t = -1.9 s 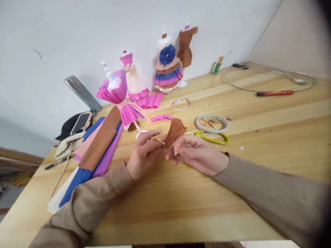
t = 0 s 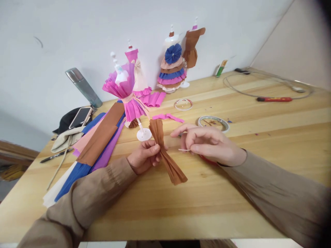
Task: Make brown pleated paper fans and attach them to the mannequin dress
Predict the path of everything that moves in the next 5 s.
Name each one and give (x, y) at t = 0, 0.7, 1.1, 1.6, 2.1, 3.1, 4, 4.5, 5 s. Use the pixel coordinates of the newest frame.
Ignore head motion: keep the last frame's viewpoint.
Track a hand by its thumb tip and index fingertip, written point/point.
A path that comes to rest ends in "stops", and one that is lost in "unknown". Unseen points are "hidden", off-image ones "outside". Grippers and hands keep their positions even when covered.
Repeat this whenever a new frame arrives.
brown pleated paper fan: (165, 153) (172, 158) (173, 154) (175, 158) (177, 159) (174, 154) (174, 147) (172, 150) (171, 147)
thin pale twist tie: (182, 150) (170, 154) (171, 151) (172, 155) (172, 155) (171, 153) (169, 151) (167, 149) (167, 147)
left hand: (162, 147)/(164, 151) (164, 145)/(164, 157) (170, 155)/(166, 156) (172, 155)/(166, 158) (172, 154)/(166, 159) (174, 151)/(166, 149) (176, 156)/(172, 154) (170, 148)/(166, 156) (169, 145)/(166, 151)
right hand: (186, 150)/(191, 155) (172, 154)/(178, 157) (174, 153)/(179, 153) (172, 156)/(178, 156) (172, 155)/(177, 156) (169, 154)/(176, 155) (171, 149)/(173, 153) (169, 150)/(172, 154) (167, 145)/(173, 150)

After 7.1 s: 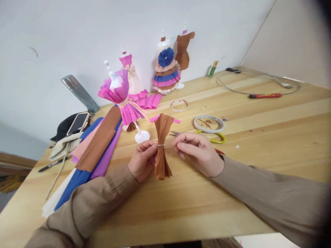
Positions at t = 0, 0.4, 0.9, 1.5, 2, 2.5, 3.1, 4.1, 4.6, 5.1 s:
brown pleated paper fan: (162, 149) (166, 146) (167, 147) (165, 149) (166, 152) (164, 149) (177, 146) (176, 149) (176, 152) (174, 156)
thin pale twist tie: (161, 145) (164, 148) (165, 148) (164, 149) (165, 151) (163, 146) (166, 151) (168, 155) (169, 159) (167, 162)
right hand: (173, 144)/(174, 148) (172, 147)/(170, 147) (169, 151)/(170, 148) (170, 150)/(170, 148) (166, 152)/(170, 151) (170, 145)/(172, 143) (166, 151)/(169, 149) unknown

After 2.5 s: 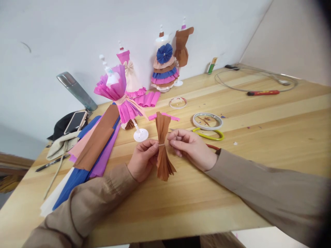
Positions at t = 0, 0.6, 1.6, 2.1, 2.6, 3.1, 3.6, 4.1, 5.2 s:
brown pleated paper fan: (163, 147) (176, 144) (175, 147) (175, 150) (173, 154) (171, 156) (173, 156) (180, 154) (168, 152)
thin pale twist tie: (162, 144) (165, 149) (167, 152) (168, 156) (166, 159) (166, 163) (169, 163) (175, 156) hidden
right hand: (169, 143)/(171, 141) (165, 149)/(168, 147) unknown

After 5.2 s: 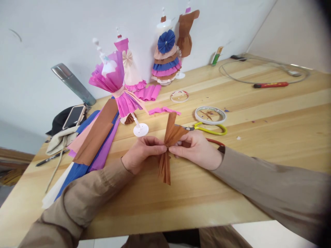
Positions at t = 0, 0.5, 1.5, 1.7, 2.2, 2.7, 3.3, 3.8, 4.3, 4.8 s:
brown pleated paper fan: (169, 147) (167, 146) (166, 153) (164, 152) (165, 146) (169, 148) (168, 148) (163, 145) (166, 145) (169, 136)
left hand: (169, 149)/(163, 149) (168, 149)/(162, 148) (169, 155)/(164, 154) (167, 153)/(164, 153) (168, 149)/(161, 149) (171, 154)/(164, 153) (169, 154)/(162, 153) (164, 145)/(158, 147) (166, 141)/(158, 149) (166, 139)/(162, 142)
right hand: (167, 150)/(174, 152) (168, 152)/(171, 151) (166, 153)/(176, 151) (168, 150)/(173, 150) (170, 149)/(172, 151) (170, 154)/(176, 154) (172, 150)/(174, 151) (170, 144)/(171, 147) (169, 142)/(159, 142) (170, 137)/(166, 139)

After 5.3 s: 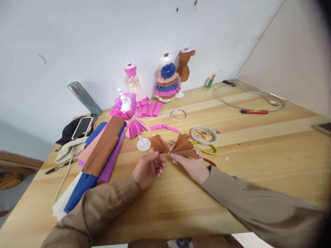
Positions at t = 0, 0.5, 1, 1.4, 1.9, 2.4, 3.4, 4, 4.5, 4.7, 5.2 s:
brown pleated paper fan: (174, 147) (168, 146) (167, 145) (165, 146) (163, 144) (163, 145) (160, 146) (163, 146) (162, 144) (166, 148) (164, 144)
left hand: (161, 152)/(166, 162) (167, 155)/(166, 164) (168, 158)/(166, 164) (169, 161)/(168, 166) (168, 158)/(165, 164) (170, 161)/(170, 166) (168, 159)/(166, 165) (170, 161)/(166, 167) (166, 156)/(163, 161) (171, 161)/(167, 168) (167, 156)/(163, 161)
right hand: (168, 153)/(170, 153) (166, 158)/(168, 162) (165, 159)/(168, 160) (167, 159)/(171, 160) (169, 158)/(170, 157) (167, 159)/(170, 159) (167, 158)/(173, 166) (177, 153)/(175, 145) (181, 152)/(185, 158) (182, 148)/(178, 144) (178, 148)/(181, 153)

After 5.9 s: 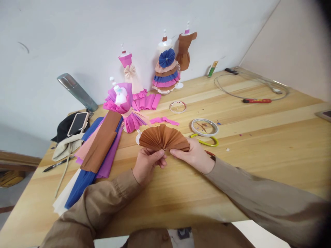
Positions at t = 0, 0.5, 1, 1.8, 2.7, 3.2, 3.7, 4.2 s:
brown pleated paper fan: (164, 138) (163, 138) (173, 149) (170, 148) (169, 148) (168, 148) (170, 150) (171, 152)
scissors with red and yellow handles: (205, 141) (205, 141) (205, 141) (193, 143) (213, 130) (225, 132) (209, 156) (209, 154)
left hand: (166, 151)/(163, 156) (165, 150)/(162, 155) (175, 161)/(169, 165) (171, 159)/(168, 166) (169, 158)/(166, 165) (169, 158)/(166, 165) (173, 161)/(167, 166) (173, 162)/(168, 167)

